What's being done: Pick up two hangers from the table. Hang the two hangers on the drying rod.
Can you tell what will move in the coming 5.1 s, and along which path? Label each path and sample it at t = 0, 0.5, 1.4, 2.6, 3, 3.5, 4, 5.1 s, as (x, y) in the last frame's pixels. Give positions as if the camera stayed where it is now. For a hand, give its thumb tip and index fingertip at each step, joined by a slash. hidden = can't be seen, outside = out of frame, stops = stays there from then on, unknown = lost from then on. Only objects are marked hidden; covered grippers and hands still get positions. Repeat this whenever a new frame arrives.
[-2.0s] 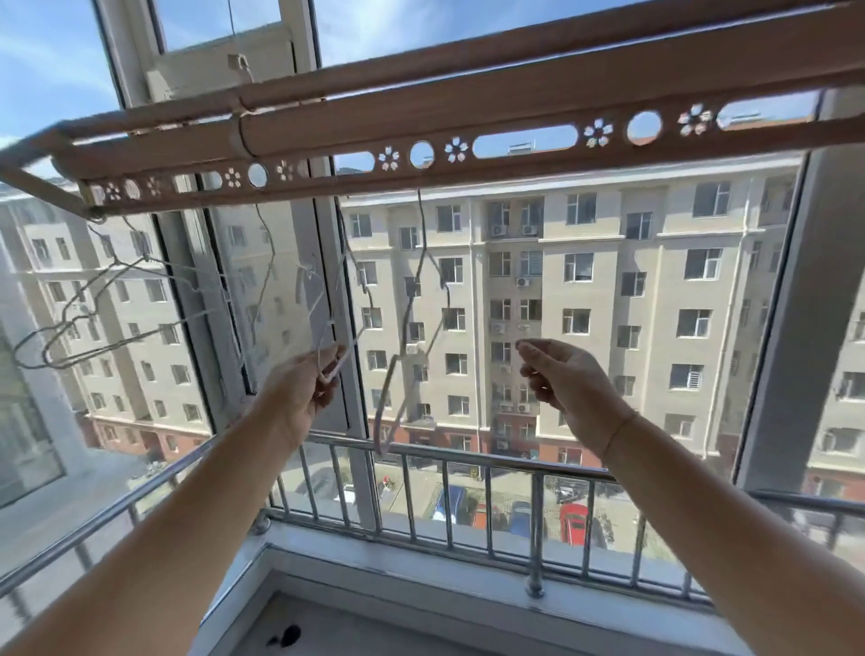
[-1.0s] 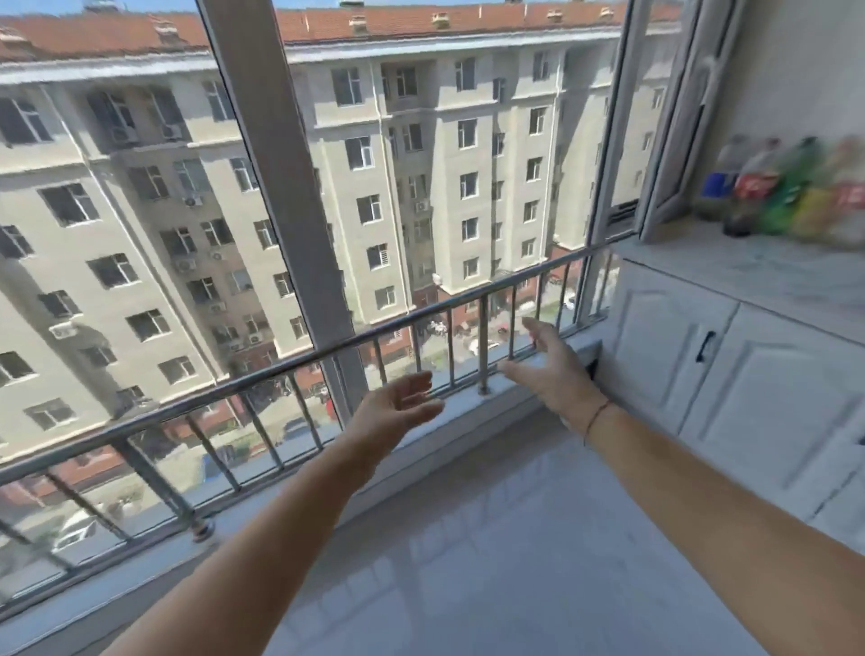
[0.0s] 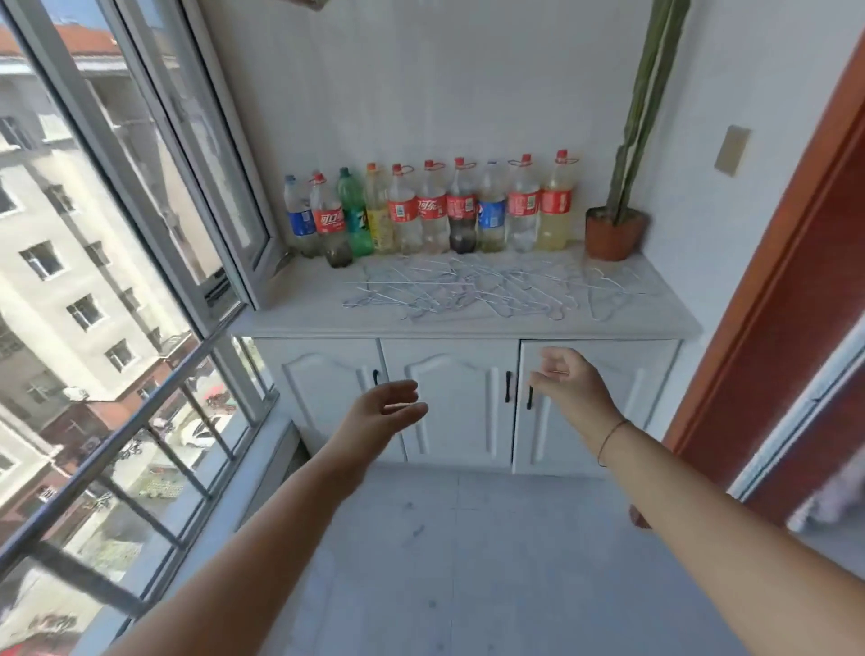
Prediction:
pink wire hanger: hidden (506, 296) (506, 296) (496, 269) (497, 266) (491, 262) (477, 271) outside
pale blue wire hanger: hidden hidden (575, 275) (572, 272) (572, 276) (570, 249) (539, 220) (521, 480)
left hand: (423, 410)/(421, 388) (524, 300)/(520, 293) (505, 280)/(504, 282) (482, 252)/(487, 249) (489, 250)/(492, 249) (480, 241)/(487, 239) (460, 244)/(463, 240) outside
right hand: (528, 373)/(536, 354) (599, 302)/(598, 299) (563, 296)/(561, 295) (562, 302)/(562, 297) (557, 298)/(561, 297) (563, 245)/(557, 253) (522, 219)/(512, 213) (363, 493)/(330, 520)

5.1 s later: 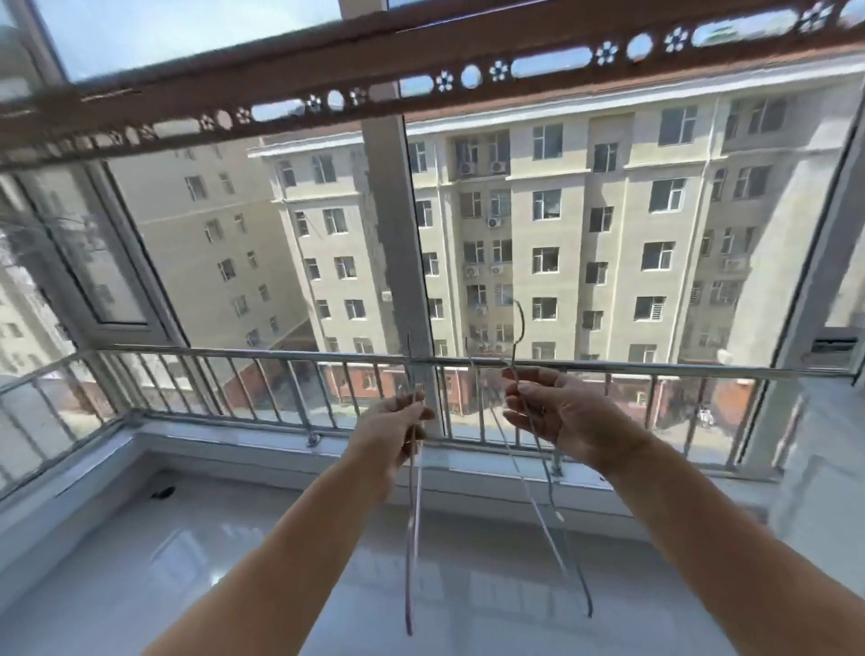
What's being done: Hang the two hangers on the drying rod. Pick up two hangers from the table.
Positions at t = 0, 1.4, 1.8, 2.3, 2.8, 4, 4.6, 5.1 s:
pink wire hanger: (414, 487) (61, 286) (35, 254) (64, 252) (63, 247) (68, 255) (71, 240) hidden
pale blue wire hanger: (534, 460) (100, 263) (63, 237) (78, 240) (70, 240) (79, 247) (79, 247) hidden
left hand: (422, 410)/(429, 401) (48, 240)/(61, 239) (17, 207)/(28, 204) (48, 209)/(58, 206) (47, 200)/(55, 198) (53, 238)/(64, 241) (175, 338)/(189, 332) (289, 390)/(306, 379)
right hand: (518, 389)/(500, 376) (92, 225)/(82, 216) (60, 203)/(53, 196) (85, 208)/(85, 204) (86, 208)/(81, 203) (103, 226)/(105, 224) (207, 314)/(228, 299) (342, 387)/(371, 377)

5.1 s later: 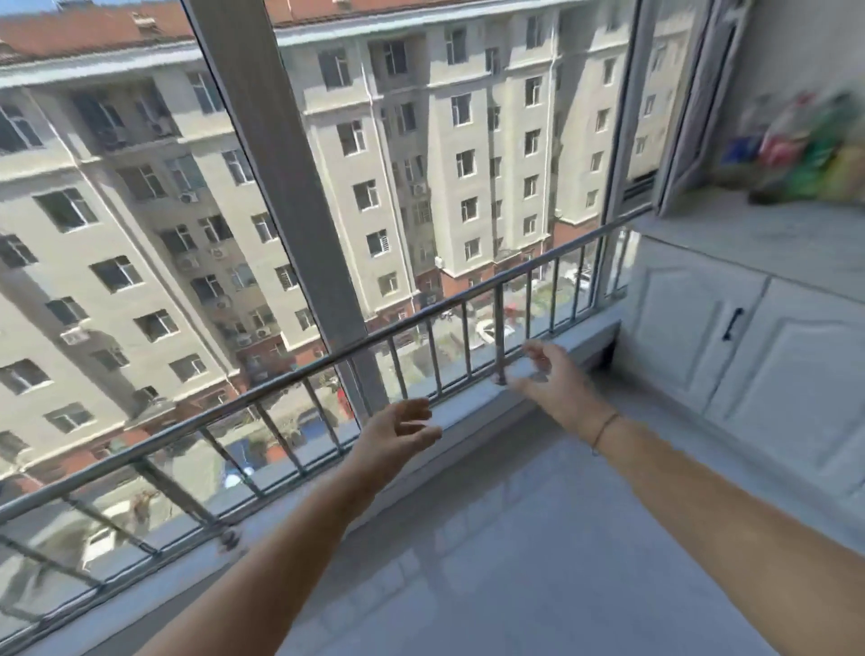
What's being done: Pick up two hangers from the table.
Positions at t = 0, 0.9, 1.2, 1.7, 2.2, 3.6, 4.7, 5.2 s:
pinkish-white wire hanger: hidden hidden (845, 240) (845, 240) (845, 240) (828, 232) (783, 222) (820, 225)
light teal wire hanger: hidden hidden hidden hidden (809, 275) (809, 275) (806, 268) (812, 237)
left hand: (442, 429)/(434, 404) outside outside outside outside (843, 205)/(850, 204) (787, 199)/(791, 198) (821, 200)/(813, 189)
right hand: (507, 377)/(520, 345) outside outside outside outside (845, 207)/(833, 207) (839, 205)/(840, 200) outside

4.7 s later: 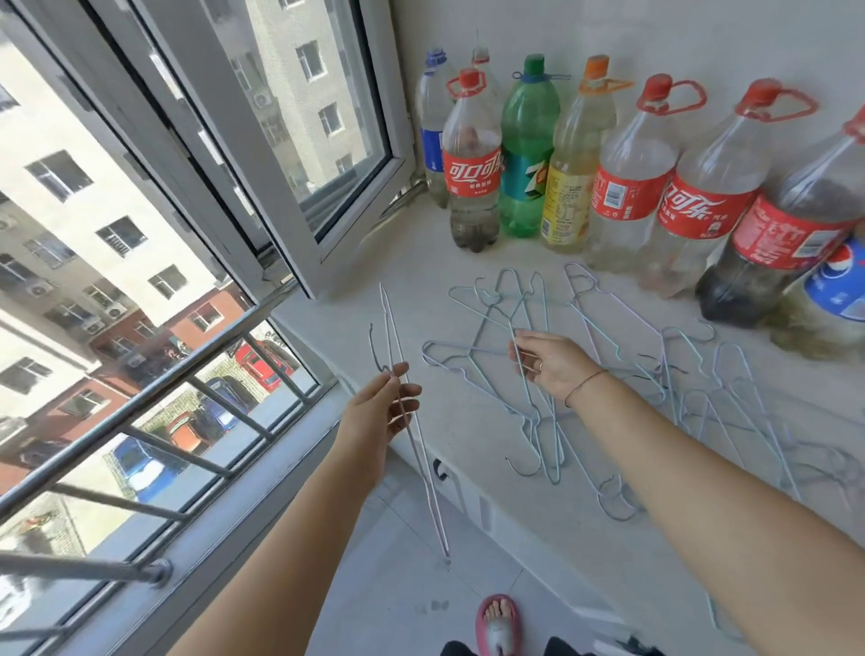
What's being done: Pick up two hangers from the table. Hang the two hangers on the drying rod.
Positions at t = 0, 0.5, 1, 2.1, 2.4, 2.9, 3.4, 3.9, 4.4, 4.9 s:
pinkish-white wire hanger: (408, 413) (381, 568) outside hidden hidden hidden hidden hidden hidden hidden
light teal wire hanger: (527, 372) (497, 395) outside hidden hidden hidden hidden hidden hidden hidden
left hand: (397, 379)/(411, 365) (351, 533)/(349, 475) outside unknown
right hand: (517, 340)/(514, 332) (504, 393)/(497, 376) outside unknown

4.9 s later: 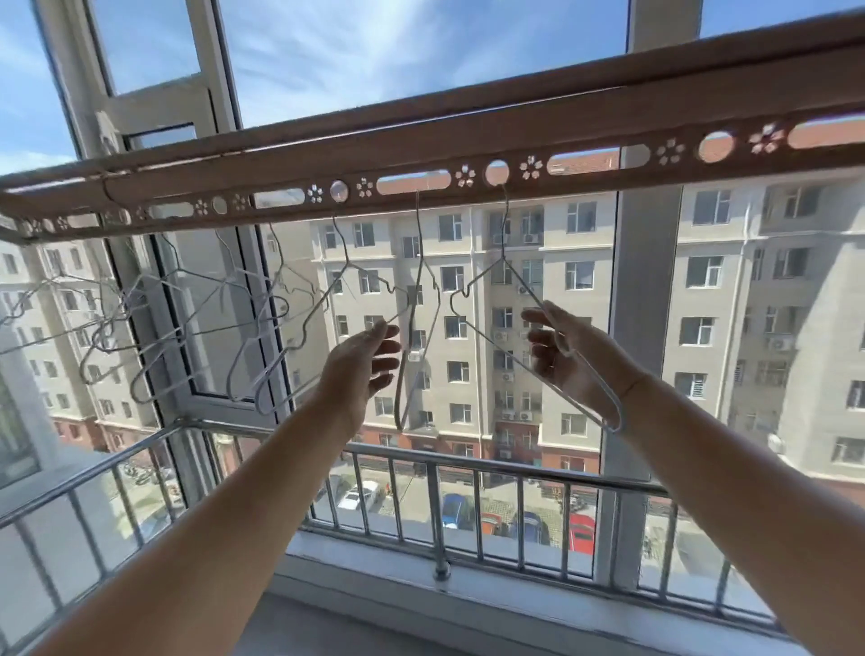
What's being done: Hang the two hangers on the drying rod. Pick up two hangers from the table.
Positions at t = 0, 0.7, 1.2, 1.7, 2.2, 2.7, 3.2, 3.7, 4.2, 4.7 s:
light teal wire hanger: (527, 325) (490, 330) hidden hidden hidden hidden hidden hidden hidden hidden
left hand: (382, 326)/(402, 335) (741, 563)/(725, 543) outside unknown
right hand: (538, 307)/(520, 320) (832, 550)/(832, 513) outside unknown

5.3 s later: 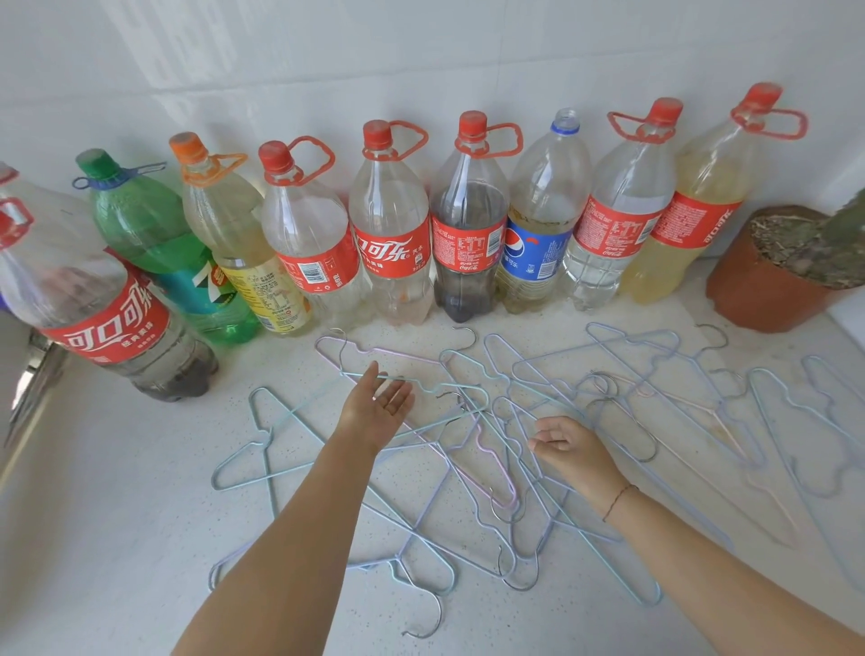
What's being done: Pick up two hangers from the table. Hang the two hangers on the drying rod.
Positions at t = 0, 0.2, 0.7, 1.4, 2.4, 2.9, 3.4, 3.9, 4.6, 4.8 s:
mint green wire hanger: (351, 422) (343, 421) (338, 443) (379, 593) outside hidden hidden hidden hidden hidden
light blue wire hanger: hidden hidden (572, 456) (599, 496) outside hidden hidden hidden hidden hidden
left hand: (385, 361)/(396, 372) (369, 361)/(386, 369) (348, 413)/(362, 420) (386, 575)/(399, 561) unknown
right hand: (528, 441)/(533, 426) (534, 444)/(537, 427) (565, 511)/(563, 496) (605, 568)/(590, 544) outside unknown

